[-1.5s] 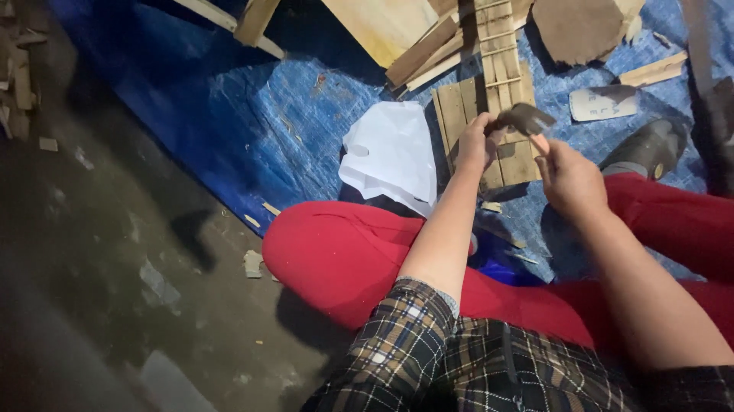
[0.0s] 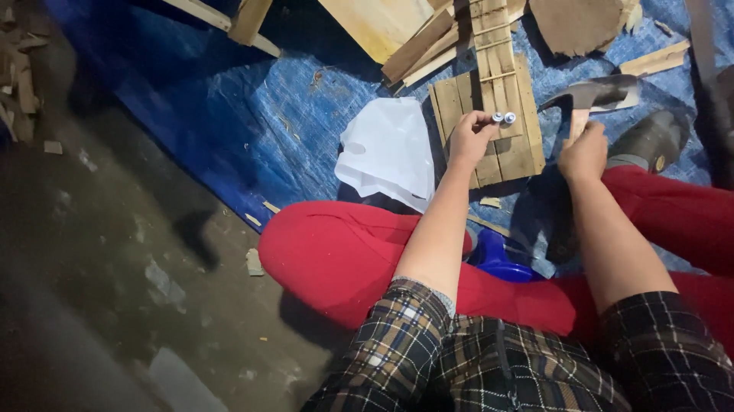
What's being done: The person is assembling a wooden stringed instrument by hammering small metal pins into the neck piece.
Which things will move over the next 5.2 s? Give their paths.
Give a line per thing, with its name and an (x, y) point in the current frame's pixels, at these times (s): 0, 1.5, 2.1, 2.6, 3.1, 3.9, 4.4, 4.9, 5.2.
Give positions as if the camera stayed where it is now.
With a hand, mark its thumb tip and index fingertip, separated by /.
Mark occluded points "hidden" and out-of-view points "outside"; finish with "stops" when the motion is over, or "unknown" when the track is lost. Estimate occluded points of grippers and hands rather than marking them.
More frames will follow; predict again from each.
claw hammer: (577, 128) (554, 148) stops
wooden stringed instrument: (494, 51) (498, 15) (495, 12) outside outside outside (447, 23) (465, 60) (465, 60)
metal pin with wide head: (497, 118) (451, 90) (371, 59) hidden hidden hidden hidden (445, 109) (450, 124)
pale plywood sheet: (376, 23) (376, 23) (376, 23) (349, 2) outside outside (374, 29) stops
left hand: (495, 130)/(491, 123) (457, 97)/(449, 99) (380, 65)/(365, 46) (331, 6)/(339, 29) outside outside (374, 60)/(371, 47) (449, 112)/(448, 102) (458, 126)/(453, 119)
right hand: (566, 141)/(586, 128) (498, 59)/(499, 68) (496, 74)/(494, 65) (520, 53)/(515, 42) (516, 42)/(513, 30) (480, 98)/(481, 93) (464, 113)/(477, 115) (507, 132)/(506, 129) (481, 155)/(498, 138)

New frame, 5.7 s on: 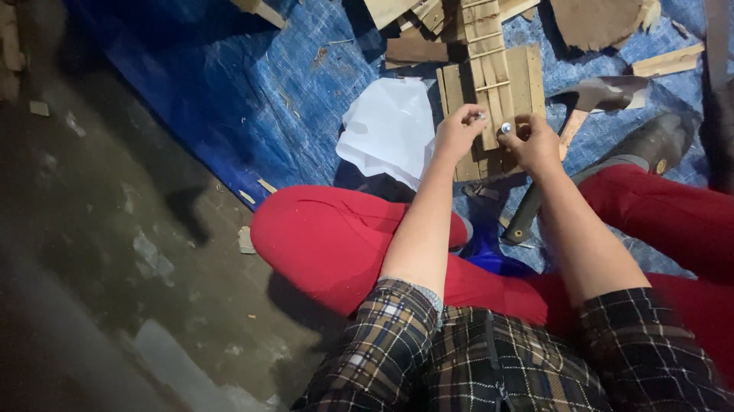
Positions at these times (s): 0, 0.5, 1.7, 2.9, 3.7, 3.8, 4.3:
claw hammer: (567, 137) (567, 137) (567, 137) (581, 122) (534, 140) (533, 138) (525, 139)
metal pin with wide head: (478, 117) (493, 133) (492, 128) stops
left hand: (485, 120)/(482, 112) (485, 133)/(488, 128) (491, 135)/(491, 124) (492, 137)/(491, 129) (489, 135)/(490, 124) stops
right hand: (500, 137)/(517, 120) (507, 140)/(519, 120) (508, 136)/(521, 119) (573, 126)/(605, 112) (527, 151)/(528, 131) (525, 150)/(528, 131) (520, 148)/(535, 142)

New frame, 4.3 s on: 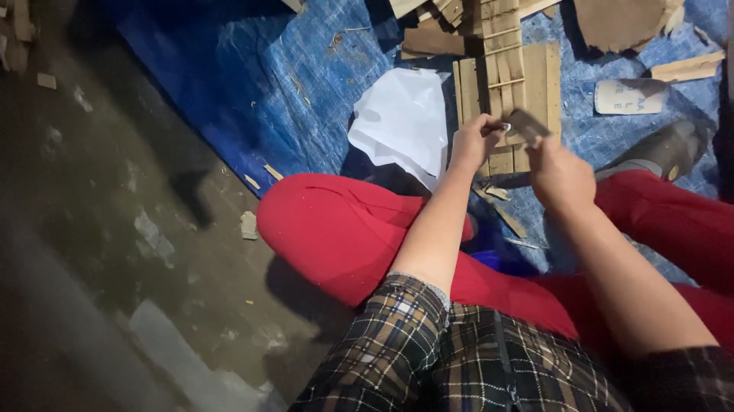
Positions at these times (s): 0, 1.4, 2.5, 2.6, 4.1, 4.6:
claw hammer: (539, 143) (550, 148) (549, 148) (558, 142) (601, 129) (592, 122)
left hand: (499, 133)/(500, 127) (513, 135)/(507, 127) (517, 130)/(512, 123) (514, 131)/(513, 121) (497, 127)/(506, 119) (495, 126)/(504, 123)
right hand: (532, 152)/(547, 146) (533, 152)/(549, 154) (538, 149)/(554, 164) (544, 148)/(553, 149) (584, 125)/(608, 122) (567, 124)/(574, 112)

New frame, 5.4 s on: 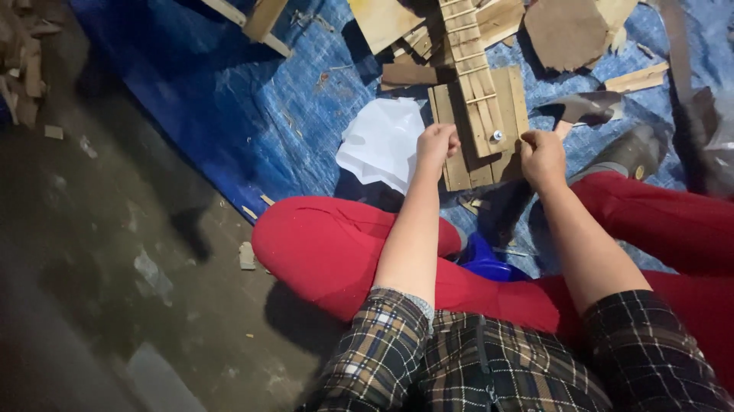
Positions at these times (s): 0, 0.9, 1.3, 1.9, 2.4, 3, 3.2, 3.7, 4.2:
metal pin with wide head: hidden hidden hidden (452, 141) (467, 134) (469, 135) stops
left hand: (454, 128)/(455, 130) (458, 131)/(458, 127) (445, 132)/(448, 135) (447, 136)/(455, 129) (461, 137)/(464, 129) (469, 132)/(467, 128) (475, 132)/(473, 125) (472, 138)/(471, 132) (470, 143)/(471, 136)
right hand: (524, 144)/(523, 137) (532, 138)/(531, 126) (531, 136)/(532, 126) (528, 142)/(527, 131) (512, 145)/(516, 136) (502, 150)/(506, 138) (500, 152)/(506, 136) (501, 154)/(503, 140) (502, 155)/(502, 143)

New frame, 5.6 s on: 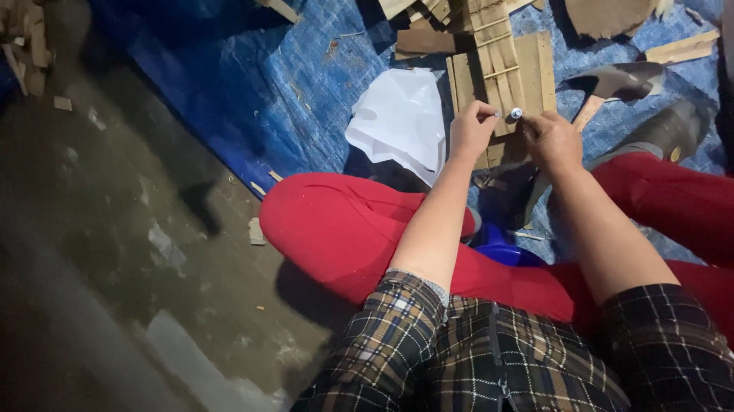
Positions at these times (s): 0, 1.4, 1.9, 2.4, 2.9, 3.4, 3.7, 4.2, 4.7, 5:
metal pin with wide head: (495, 114) hidden hidden hidden (494, 132) (489, 131) hidden hidden hidden hidden
small thin nail: hidden hidden hidden hidden (570, 102) (596, 108) (535, 122) (502, 123) (503, 119) (510, 123)
left hand: (496, 119)/(494, 115) (487, 102)/(495, 97) (488, 114)/(489, 110) (499, 117)/(502, 115) (492, 120)/(497, 124) (491, 124)/(494, 123) (492, 127)/(493, 127) (492, 129)/(496, 124) (503, 130)/(503, 123) (508, 128)/(503, 126)
right hand: (525, 129)/(525, 124) outside outside (718, 82)/(727, 76) (582, 101)/(583, 101) (600, 103)/(603, 108) (541, 117)/(549, 118) (505, 120)/(517, 120) (504, 115)/(518, 118) (579, 106)/(587, 105)

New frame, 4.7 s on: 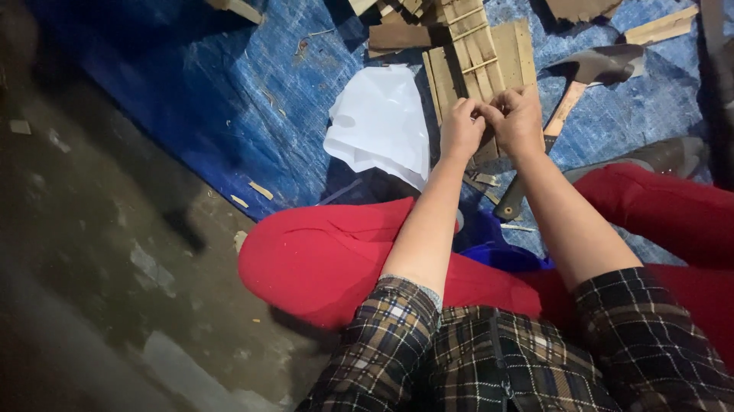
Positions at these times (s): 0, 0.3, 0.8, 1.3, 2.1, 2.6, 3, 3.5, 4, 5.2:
claw hammer: (559, 118) (559, 118) (569, 111) (536, 119) (528, 126) (540, 120) (536, 131) (530, 135) (528, 139) (540, 128)
left hand: (480, 120)/(479, 113) (485, 119)/(480, 117) (483, 119)/(479, 118) (480, 113)/(473, 112) (481, 109)/(481, 111) (474, 91)/(460, 102) (476, 90)/(463, 98) (479, 91)/(467, 100) (476, 92)/(467, 95) (490, 104)/(482, 109)
right hand: (480, 106)/(494, 108) (553, 91)/(561, 89) (558, 123)/(582, 110) (537, 141)/(544, 138) (522, 139)/(540, 143) (533, 135)/(547, 138) (530, 143)/(547, 146) (525, 148)/(543, 144) (518, 153)/(537, 155) (534, 143)/(550, 144)

